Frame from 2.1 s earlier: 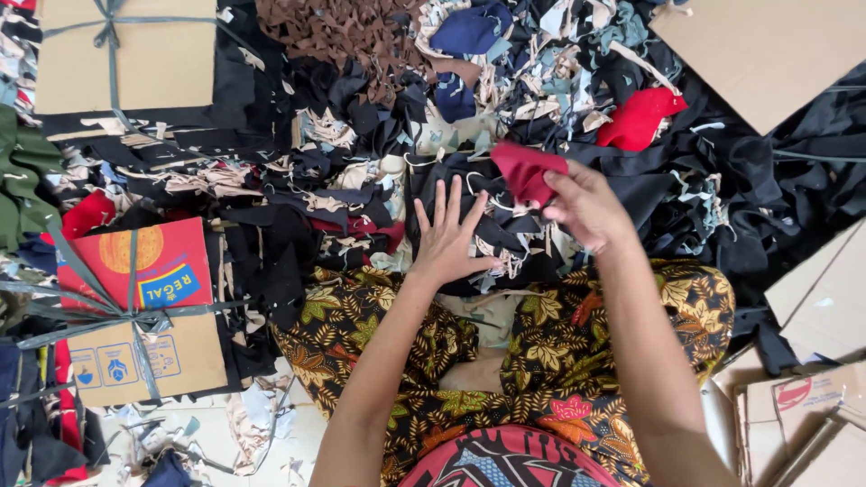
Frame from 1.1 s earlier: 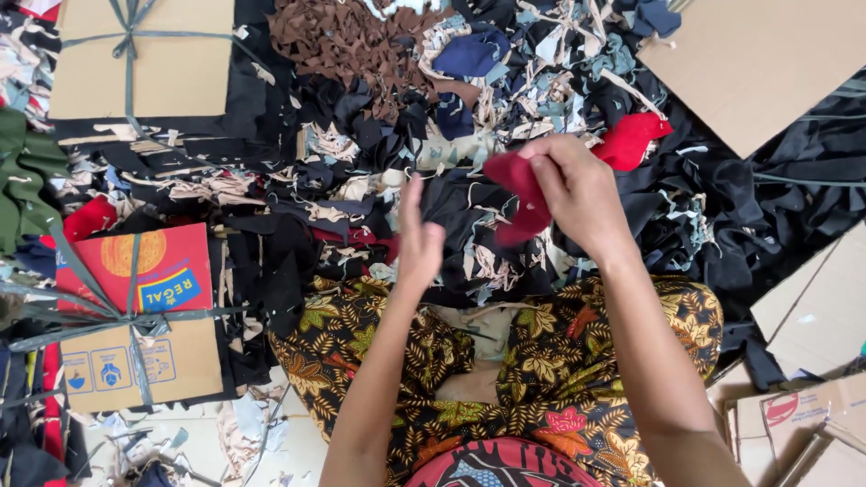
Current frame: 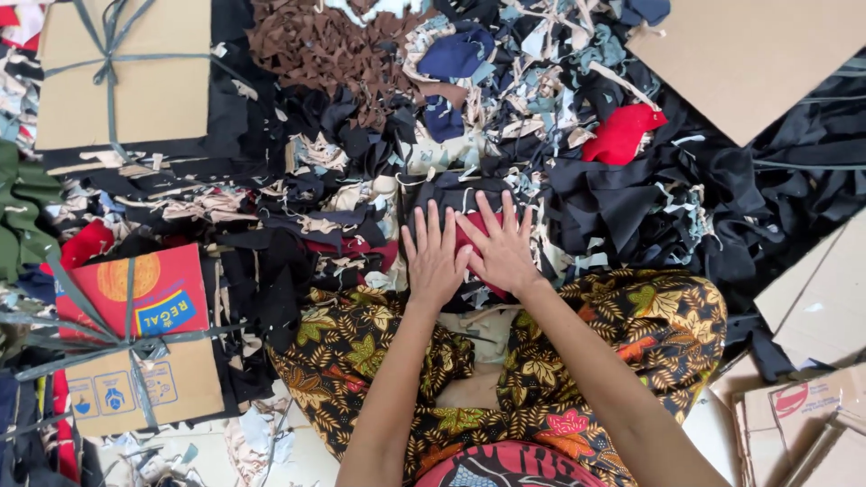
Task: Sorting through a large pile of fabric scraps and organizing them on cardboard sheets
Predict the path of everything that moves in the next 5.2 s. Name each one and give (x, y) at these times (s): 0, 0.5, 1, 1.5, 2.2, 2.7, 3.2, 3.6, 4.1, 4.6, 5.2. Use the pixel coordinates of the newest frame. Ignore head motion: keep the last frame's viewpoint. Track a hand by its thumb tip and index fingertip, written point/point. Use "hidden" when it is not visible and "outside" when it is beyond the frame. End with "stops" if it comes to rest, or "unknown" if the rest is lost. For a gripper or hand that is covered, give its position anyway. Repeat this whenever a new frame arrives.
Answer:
black fabric scrap: hidden hidden hidden hidden (602, 218) (462, 216) (450, 191) (450, 190) (494, 121) (470, 192) (475, 186)
left hand: (470, 246)/(451, 209) (503, 294)/(477, 202) (513, 283)/(508, 204) (521, 282)/(509, 205) (581, 206)/(587, 194) (434, 224)/(435, 201) (420, 204)/(411, 200) (405, 206)/(396, 205) (482, 153)/(473, 136) (403, 190)/(401, 183) (469, 199)/(454, 163)
right hand: (465, 247)/(456, 214) (517, 178)/(506, 171) (504, 171)/(508, 166) (567, 190)/(561, 182) (622, 194)/(614, 189) (519, 172)/(510, 161) (466, 152)/(462, 145) (459, 148)/(451, 135) (476, 157)/(456, 103) (534, 160)/(531, 157) (484, 196)/(494, 159)

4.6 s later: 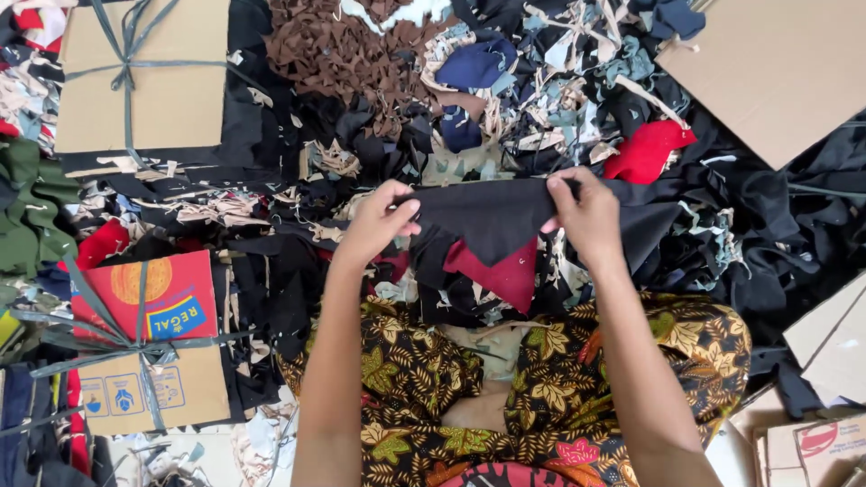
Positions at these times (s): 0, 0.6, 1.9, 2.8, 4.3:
black fabric scrap: (487, 216) (492, 210) (506, 205) stops
black fabric scrap: hidden hidden (693, 169) (475, 269) (438, 268)
left hand: (417, 207)/(416, 199) (485, 218)/(471, 180) (496, 237)/(477, 201) (465, 226)/(467, 201) (425, 223)/(418, 181)
right hand: (556, 182)/(552, 179) (501, 214)/(513, 177) (720, 156)/(712, 140) (490, 266)/(493, 254) (471, 282)/(472, 241)

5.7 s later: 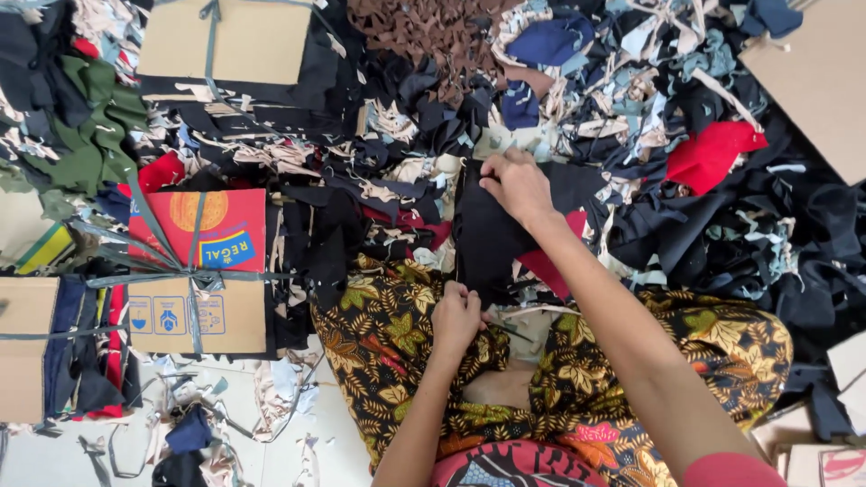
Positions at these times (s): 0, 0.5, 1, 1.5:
black fabric scrap: (487, 237) (495, 217) (500, 230) (500, 230)
black fabric scrap: hidden hidden (670, 233) (666, 272)
left hand: (473, 295)/(467, 294) (514, 237)/(491, 199) (638, 266)/(639, 246) (679, 256)/(704, 260)
right hand: (483, 185)/(488, 175) (499, 215)/(503, 183) (688, 227)/(702, 207) (668, 342)/(659, 328)

